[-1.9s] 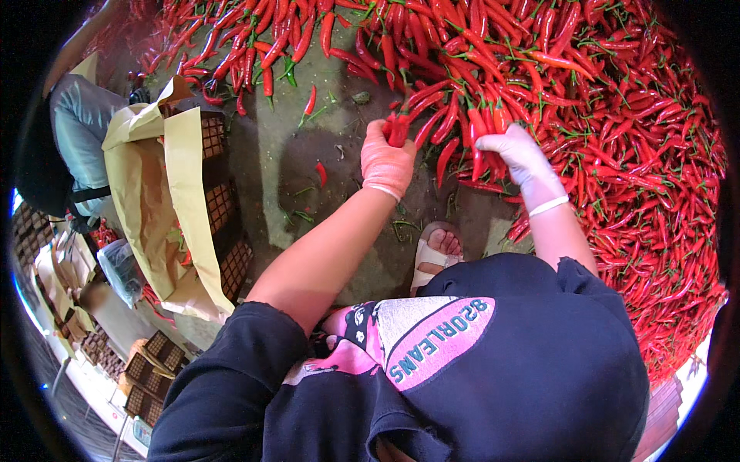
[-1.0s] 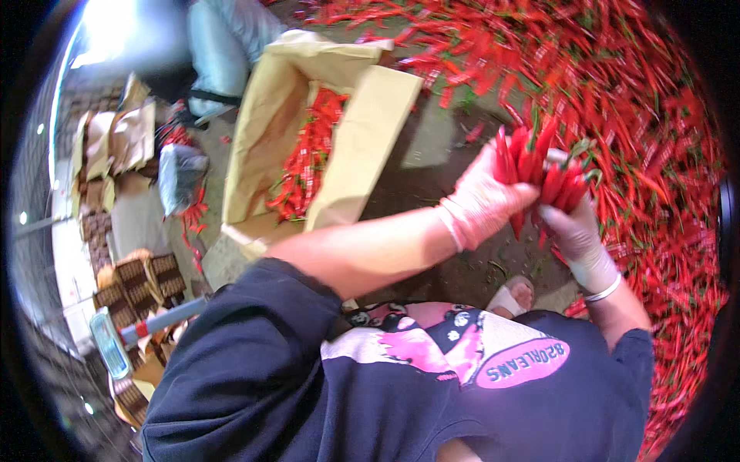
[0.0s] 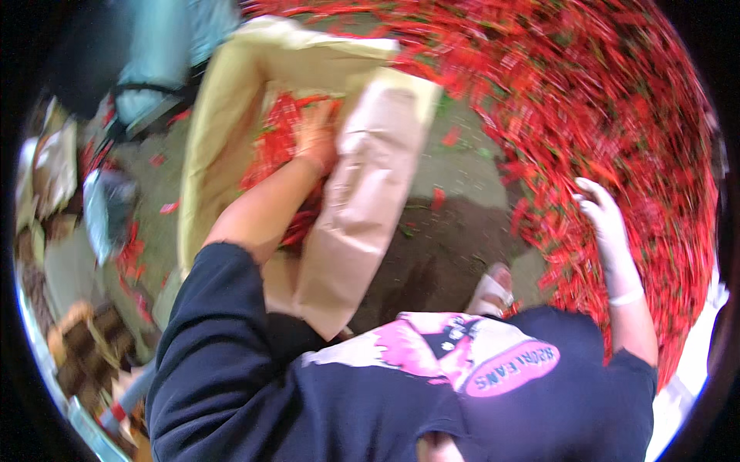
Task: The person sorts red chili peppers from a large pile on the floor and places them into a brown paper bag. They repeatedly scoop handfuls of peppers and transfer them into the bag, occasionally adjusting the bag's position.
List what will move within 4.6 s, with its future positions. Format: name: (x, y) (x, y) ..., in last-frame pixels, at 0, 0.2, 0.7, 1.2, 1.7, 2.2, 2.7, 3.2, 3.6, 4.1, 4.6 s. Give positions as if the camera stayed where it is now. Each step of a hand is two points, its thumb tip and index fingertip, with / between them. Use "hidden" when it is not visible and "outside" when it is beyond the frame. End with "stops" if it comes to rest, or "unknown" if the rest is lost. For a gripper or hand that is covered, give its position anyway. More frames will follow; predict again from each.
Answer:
brown paper bag lining a crate: (306, 167) (306, 167) (306, 167) (266, 158) (274, 157) (281, 142) (272, 165) (276, 139) stops
bunch of red chili peppers: hidden hidden (484, 219) (477, 174) (505, 180) (472, 106) (461, 66) (264, 118) (264, 118) (264, 118) hidden
left hand: (324, 130)/(321, 100) (308, 137)/(312, 109) (310, 176)/(292, 134) (295, 212)/(281, 151) (315, 209)/(332, 160) (341, 190)/(362, 162) (366, 190)/(358, 171) (313, 175)/(284, 136) (280, 122)/(257, 107) (428, 120)/(429, 106) (411, 265)/(413, 264)
right hand: (581, 201)/(576, 179) (560, 232)/(557, 222) (509, 208)/(507, 204) (502, 176)/(507, 162) (532, 180)/(519, 171) (470, 118)/(484, 107) (408, 48)/(392, 30) (432, 76)/(419, 66) (522, 189)/(517, 179) (529, 117)/(550, 102) (432, 240)/(416, 225)

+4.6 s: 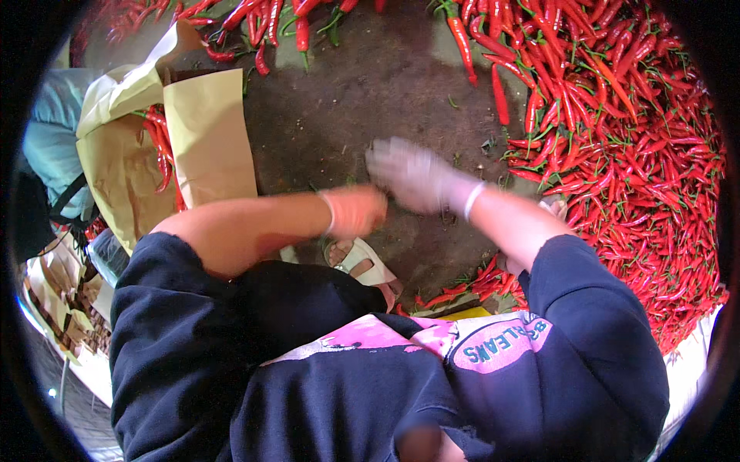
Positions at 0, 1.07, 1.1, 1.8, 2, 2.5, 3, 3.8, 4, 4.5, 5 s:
bunch of red chili peppers: hidden hidden hidden hidden (401, 140) (402, 204) (360, 117) (411, 102) (410, 90) (462, 151) (132, 229)
left hand: (370, 227)/(376, 221) (402, 138)/(409, 135) (394, 140)/(402, 138) (394, 155)/(393, 132) (383, 146)/(389, 139) (386, 208)/(399, 197) (356, 120)/(358, 106) (398, 108)/(404, 96) (417, 107)/(409, 92) (457, 172)/(464, 146) (151, 238)/(120, 215)
right hand: (396, 187)/(374, 172) (541, 84)/(568, 72) (528, 85)/(556, 68) (518, 146)/(517, 124) (486, 111)/(475, 97) (463, 114)/(448, 102) (428, 138)/(442, 119) (411, 181)/(401, 168) (445, 199)/(451, 169) (447, 174)/(461, 143) (112, 255)/(115, 226)

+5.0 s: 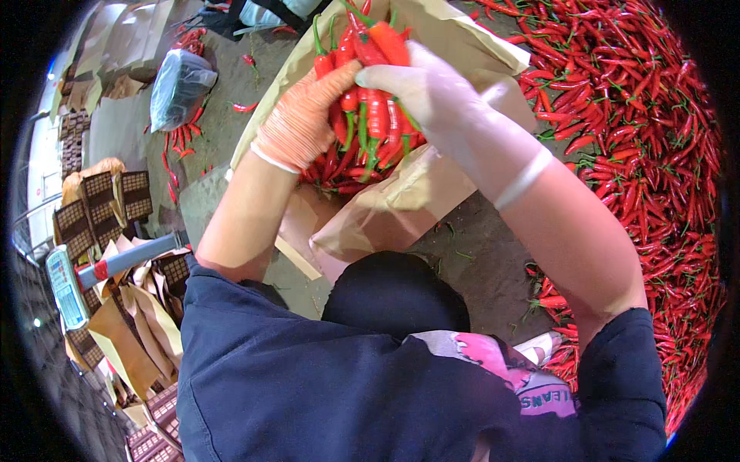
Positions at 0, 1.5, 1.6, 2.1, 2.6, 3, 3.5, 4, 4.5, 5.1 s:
bunch of red chili peppers: hidden (553, 245) (552, 249) (568, 239) (553, 245) (627, 249) (290, 75) (316, 177) (335, 155) hidden
bunch of red chili peppers: hidden (569, 281) (578, 257) (550, 291) (553, 297) (536, 296) (583, 296) (411, 76) (392, 89) hidden
left hand: (350, 110)/(355, 65) (547, 255)/(548, 245) (552, 255)/(548, 241) (549, 234)/(583, 241) (545, 249)/(553, 246) (620, 263)/(628, 246) (280, 30)/(286, 39) (316, 217)/(327, 213) (339, 157)/(342, 124) (294, 186)/(299, 152)
right hand: (359, 73)/(363, 65) (561, 287)/(562, 291) (574, 254)/(575, 256) (553, 297)/(560, 281) (564, 302)/(568, 290) (543, 302)/(550, 283) (575, 310)/(588, 286) (379, 128)/(361, 71) (528, 124)/(518, 92) (542, 310)/(551, 286)

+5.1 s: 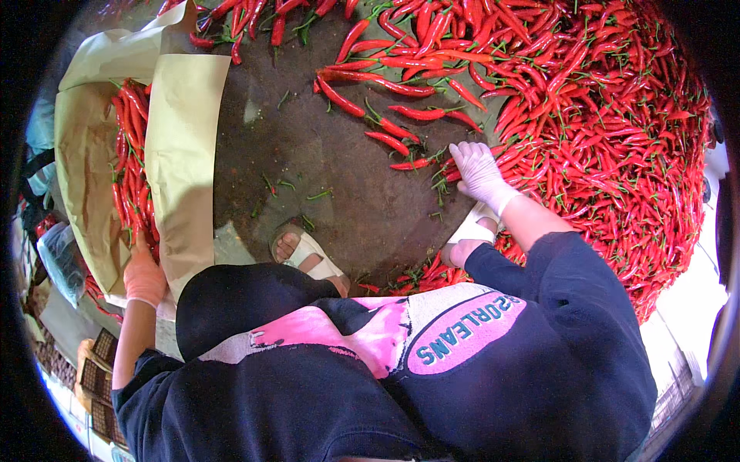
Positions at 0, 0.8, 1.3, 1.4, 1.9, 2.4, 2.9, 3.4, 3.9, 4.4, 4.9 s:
bunch of red chili peppers: hidden (411, 125) (450, 87) (453, 83) (520, 112) (484, 108) (481, 117) (509, 99) (424, 139) (444, 101) (453, 75)
bunch of red chili peppers: hidden hidden hidden hidden (390, 117) (406, 136) (420, 95) (364, 64) (349, 83) (354, 79) (356, 74)
left hand: (162, 259)/(145, 230) (172, 250)/(168, 241) (310, 130)/(327, 114) (336, 115)/(347, 109) (384, 128)/(387, 113) (396, 138)/(403, 126) (417, 91)/(414, 88) (374, 82)/(370, 69) (343, 77)/(348, 67) (351, 76)/(355, 67) (344, 81)/(343, 73)
right hand: (462, 178)/(453, 149) (420, 136)/(408, 119) (439, 101)/(439, 97) (446, 94)/(448, 88) (528, 91)/(522, 89) (476, 111)/(488, 117) (480, 124)/(490, 110) (494, 103)/(505, 98) (431, 138)/(428, 130) (452, 93)/(444, 84) (455, 83)/(451, 68)

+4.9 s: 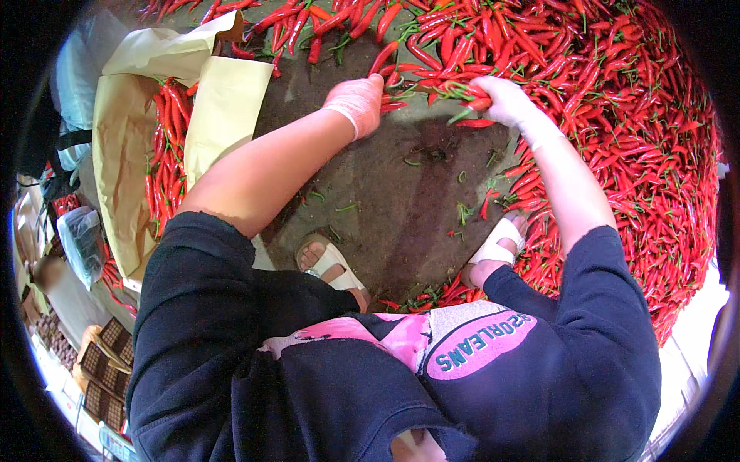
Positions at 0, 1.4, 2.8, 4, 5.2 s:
bunch of red chili peppers: (475, 99) (137, 116) hidden hidden hidden
bunch of red chili peppers: (384, 95) (178, 139) hidden hidden hidden
bunch of red chili peppers: hidden hidden hidden (384, 130) (431, 66)
left hand: (372, 101)/(372, 93) (181, 131)/(184, 123) (364, 101)/(357, 94) (354, 117)/(341, 89) (390, 35)/(380, 24)
right hand: (477, 107)/(474, 92) (142, 83)/(150, 51) (477, 107)/(490, 79) (367, 134)/(420, 134) (419, 73)/(444, 60)

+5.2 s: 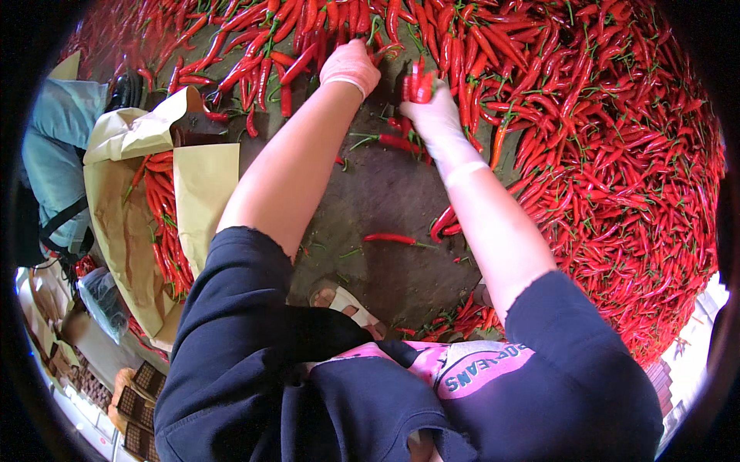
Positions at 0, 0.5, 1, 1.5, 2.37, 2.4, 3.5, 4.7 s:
bunch of red chili peppers: (416, 88) (410, 95) (287, 125) (180, 223) hidden hidden hidden hidden
bunch of red chili peppers: hidden hidden hidden hidden (399, 152) (399, 152) (397, 165) (451, 153)
bunch of red chili peppers: hidden hidden hidden hidden (507, 97) (511, 99) (493, 93) (482, 149)
left hand: (367, 66)/(355, 55) (410, 77)/(403, 82) (200, 218)/(173, 151) (163, 258)/(153, 247) (243, 158)/(243, 133) (284, 163)/(287, 141) (383, 170)/(380, 160) (436, 145)/(443, 141)
right hand: (403, 104)/(427, 83) (410, 79)/(415, 71) (219, 212)/(224, 110) (157, 82)/(159, 62) (506, 111)/(505, 108) (502, 110)/(503, 107) (477, 107)/(485, 102) (481, 164)/(487, 146)

